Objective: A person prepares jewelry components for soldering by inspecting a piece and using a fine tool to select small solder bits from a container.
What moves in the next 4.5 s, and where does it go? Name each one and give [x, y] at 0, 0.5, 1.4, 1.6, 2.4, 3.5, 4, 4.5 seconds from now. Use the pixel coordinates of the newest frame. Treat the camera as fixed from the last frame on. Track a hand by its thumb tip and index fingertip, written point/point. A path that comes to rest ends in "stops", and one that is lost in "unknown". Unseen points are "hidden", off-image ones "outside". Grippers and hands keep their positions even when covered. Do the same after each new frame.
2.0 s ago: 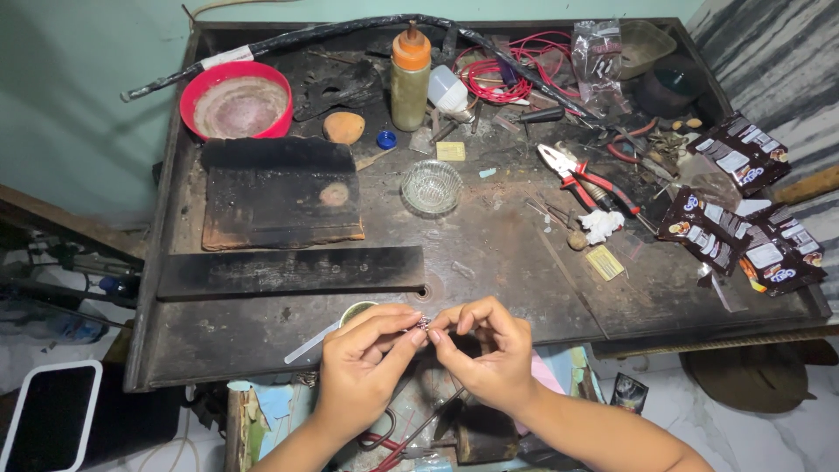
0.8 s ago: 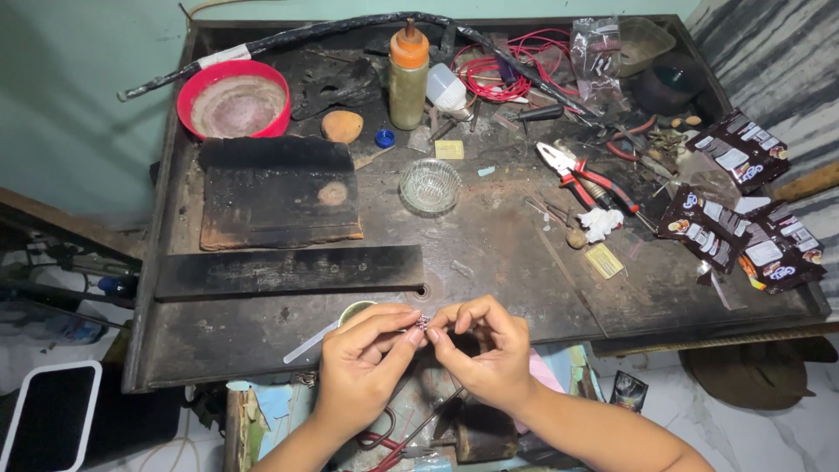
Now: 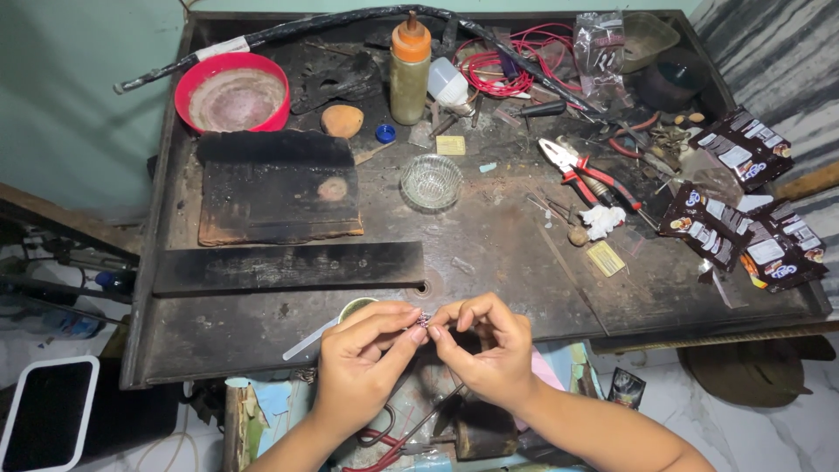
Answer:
small metal jewelry piece: [423, 320] [423, 320] [401, 303] [386, 292] [391, 295] [426, 322] stops
left hand: [421, 336]/[421, 321] [419, 335]/[421, 322] [401, 315]/[401, 302] [382, 304]/[381, 291] [386, 302]/[388, 290] [413, 334]/[416, 321] stops
right hand: [433, 331]/[464, 332] [433, 333]/[464, 334] [486, 282]/[507, 282] [484, 277]/[482, 273] [426, 361]/[421, 350] [439, 340]/[447, 338] [445, 342]/[445, 338] [445, 345]/[447, 343]

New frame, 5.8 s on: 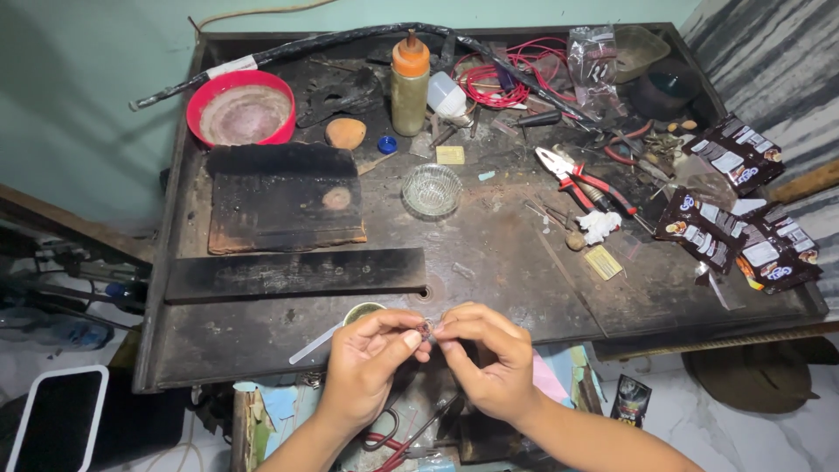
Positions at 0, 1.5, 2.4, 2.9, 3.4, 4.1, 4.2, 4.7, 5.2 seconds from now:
right hand: [444, 337]/[437, 336] [438, 336]/[440, 334] [435, 334]/[442, 332] [434, 335]/[438, 335] [430, 338]/[433, 333] [430, 337]/[435, 335] [429, 338]/[434, 335] [429, 338]/[433, 337] [454, 309]/[452, 312]

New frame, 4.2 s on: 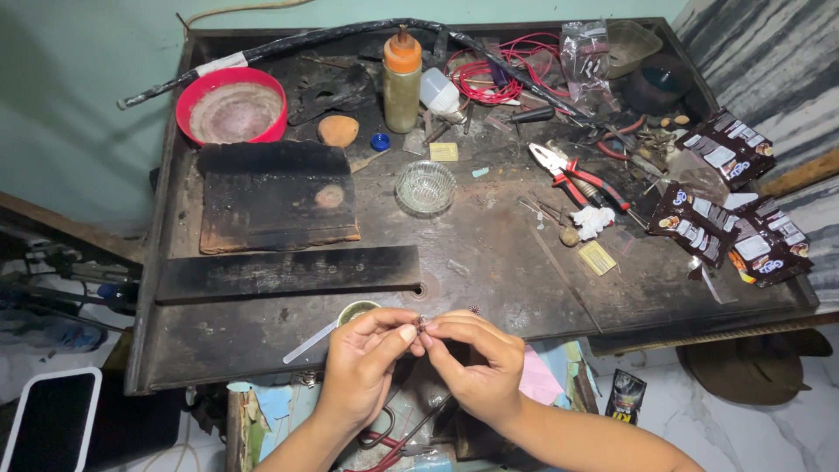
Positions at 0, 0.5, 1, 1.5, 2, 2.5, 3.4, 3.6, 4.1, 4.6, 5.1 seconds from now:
small metal jewelry piece: [419, 324] [419, 324] [410, 318] [402, 313] [406, 315] [420, 325] [424, 345] [424, 345] [425, 344] [430, 346] [432, 347]
left hand: [411, 332]/[416, 319] [412, 331]/[417, 319] [403, 325]/[406, 312] [395, 320]/[399, 307] [397, 323]/[401, 308] [412, 341]/[414, 325] [421, 351]/[420, 336] [421, 351]/[420, 337] [423, 351]/[422, 337] [428, 355]/[426, 343] [430, 353]/[429, 341]
right hand: [424, 335]/[429, 332] [424, 336]/[428, 335] [449, 306]/[447, 309] [430, 360]/[440, 341] [426, 345]/[426, 342] [443, 337]/[443, 339] [443, 348]/[441, 350] [441, 348]/[439, 350] [441, 351]/[458, 342] [450, 350]/[478, 336] [444, 354]/[475, 326]

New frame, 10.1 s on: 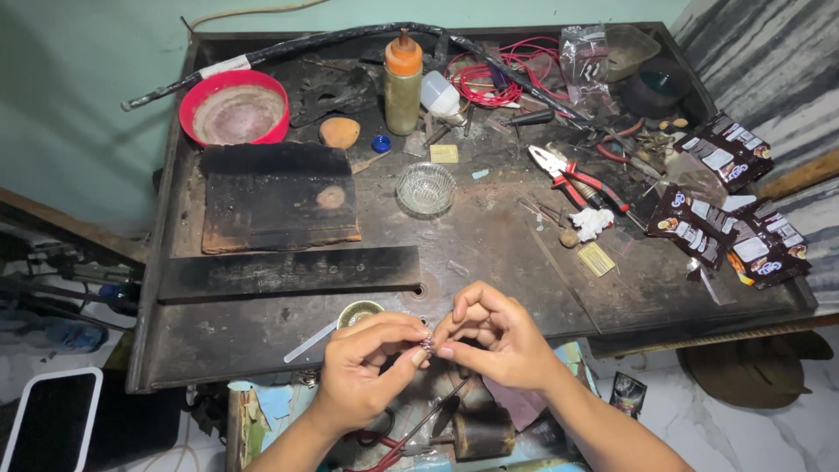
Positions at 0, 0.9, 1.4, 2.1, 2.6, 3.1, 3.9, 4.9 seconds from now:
small metal jewelry piece: [427, 344] [449, 325] [455, 315] [451, 323] [448, 326] stops
left hand: [422, 352]/[425, 341] [431, 333]/[434, 326] [440, 331]/[444, 315] [436, 335]/[439, 324] [435, 331]/[430, 324] [430, 341]/[433, 328] stops
right hand: [443, 348]/[462, 324] [448, 325]/[460, 321] [453, 315]/[460, 309] [451, 321]/[455, 318] [449, 324]/[451, 320] stops

